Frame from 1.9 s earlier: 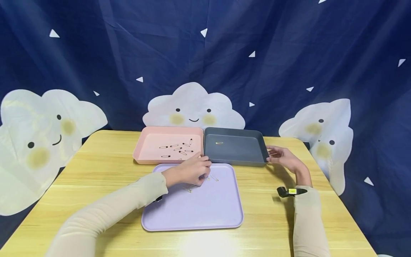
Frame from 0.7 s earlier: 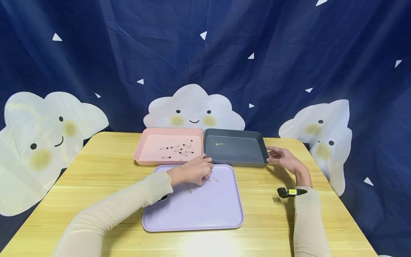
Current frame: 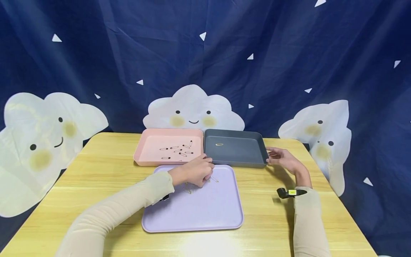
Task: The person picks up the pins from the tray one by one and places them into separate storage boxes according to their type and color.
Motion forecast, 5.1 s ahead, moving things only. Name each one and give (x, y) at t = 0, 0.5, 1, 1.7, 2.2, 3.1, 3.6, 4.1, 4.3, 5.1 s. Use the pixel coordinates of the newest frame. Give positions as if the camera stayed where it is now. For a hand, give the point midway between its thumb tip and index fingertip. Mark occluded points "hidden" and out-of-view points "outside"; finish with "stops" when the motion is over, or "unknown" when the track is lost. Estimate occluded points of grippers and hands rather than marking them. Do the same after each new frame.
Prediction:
gold safety pin: (208, 180) (209, 177) (217, 157) (226, 134) (226, 133) (224, 144) (221, 147) (218, 150) stops
left hand: (202, 183) (203, 178) (212, 157) (221, 135) (221, 136) (218, 146) (217, 149) (216, 148) (214, 149) (200, 161)

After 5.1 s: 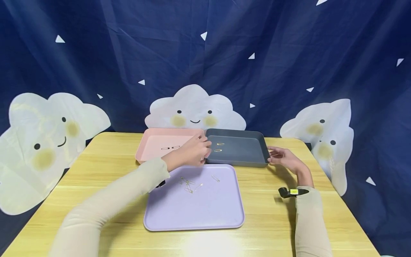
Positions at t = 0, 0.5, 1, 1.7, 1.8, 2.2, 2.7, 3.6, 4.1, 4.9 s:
left hand: (202, 160) (186, 182) (179, 187) (179, 185) (180, 184) (178, 184) (176, 184) (175, 185) (176, 185) (188, 166)

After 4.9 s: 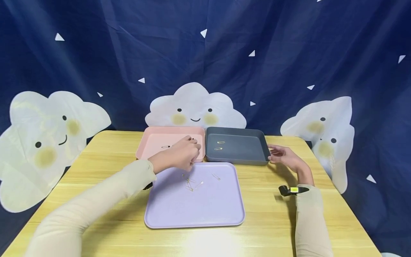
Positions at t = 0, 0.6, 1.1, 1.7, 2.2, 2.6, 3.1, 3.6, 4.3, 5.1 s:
gold safety pin: hidden hidden (221, 135) (227, 134) (229, 136) (229, 138) (230, 140) (229, 142) stops
left hand: (188, 164) (208, 141) (215, 135) (222, 135) (225, 137) (226, 140) (226, 142) (225, 143) (225, 143) (216, 148)

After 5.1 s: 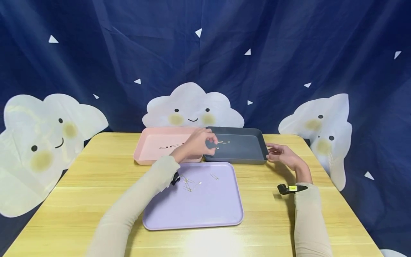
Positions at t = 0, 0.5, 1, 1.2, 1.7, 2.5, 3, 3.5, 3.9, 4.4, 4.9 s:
left hand: (214, 148) (211, 167) (213, 177) (212, 179) (211, 181) (209, 182) (212, 181) (210, 182) stops

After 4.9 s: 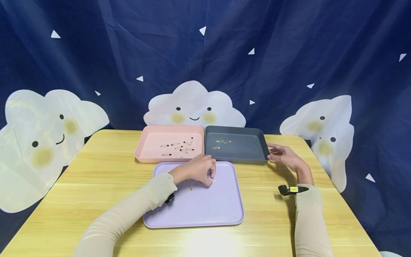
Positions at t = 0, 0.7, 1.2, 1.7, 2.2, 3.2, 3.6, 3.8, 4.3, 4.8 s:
gold safety pin: (212, 181) (213, 183) (213, 183) (214, 181) (220, 166) (233, 141) (232, 140) (232, 142) (231, 143) hidden
left hand: (209, 183) (208, 184) (209, 185) (209, 183) (216, 168) (231, 143) stops

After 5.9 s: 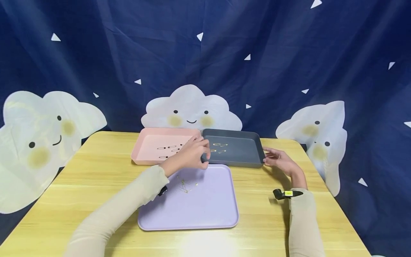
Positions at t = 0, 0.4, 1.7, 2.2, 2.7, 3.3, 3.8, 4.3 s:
gold safety pin: (194, 186) hidden (194, 186) (196, 187) (198, 187) (203, 179) (214, 157) (229, 144)
left hand: (206, 162) (198, 180) (191, 188) (192, 188) (193, 189) (198, 180) (210, 159) (225, 145)

